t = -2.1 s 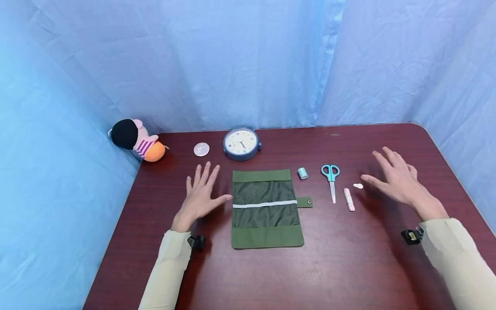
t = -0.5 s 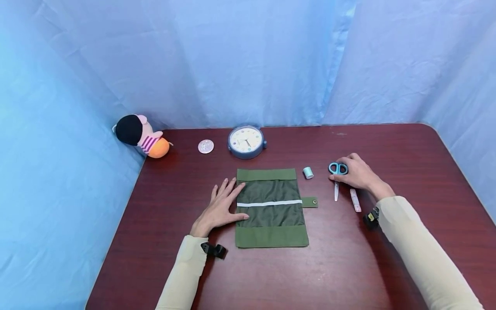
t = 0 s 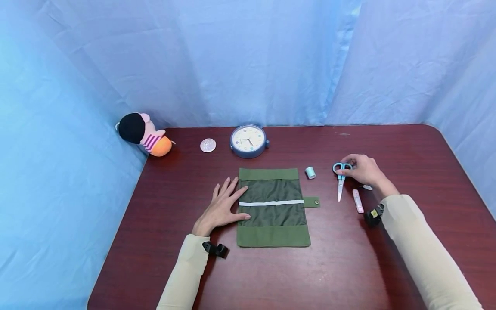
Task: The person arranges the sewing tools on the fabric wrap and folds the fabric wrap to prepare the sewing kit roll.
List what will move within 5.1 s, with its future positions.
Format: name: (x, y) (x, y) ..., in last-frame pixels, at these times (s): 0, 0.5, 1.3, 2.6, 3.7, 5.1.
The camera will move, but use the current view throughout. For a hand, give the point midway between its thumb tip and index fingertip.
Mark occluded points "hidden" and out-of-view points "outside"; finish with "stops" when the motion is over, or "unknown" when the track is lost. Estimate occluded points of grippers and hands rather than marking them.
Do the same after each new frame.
teal-handled scissors: (341, 177) (344, 178) (332, 169) (276, 177) (259, 188) (256, 201)
right hand: (341, 167) (351, 164) (340, 155) (284, 161) (264, 172) (260, 184)

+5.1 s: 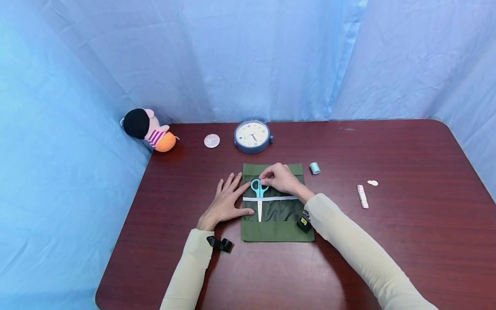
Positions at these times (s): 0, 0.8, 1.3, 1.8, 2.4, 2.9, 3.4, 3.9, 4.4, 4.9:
left hand: (256, 196) (258, 197) (261, 199) (255, 195) (256, 195) (259, 195) (267, 196) (273, 198) (275, 196) (277, 198)
right hand: (264, 180) (265, 181) (265, 182) (265, 187) (264, 190) (277, 178) (309, 160) (317, 165) stops

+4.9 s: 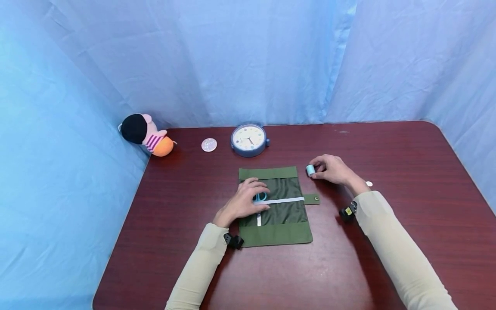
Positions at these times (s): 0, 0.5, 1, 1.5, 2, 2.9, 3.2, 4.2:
light blue thread spool: (311, 171) (304, 169) (287, 179) (277, 188) (276, 191) (273, 194) stops
right hand: (314, 170) (307, 171) (290, 181) (281, 191) (279, 188) (278, 195) (279, 196) (275, 192)

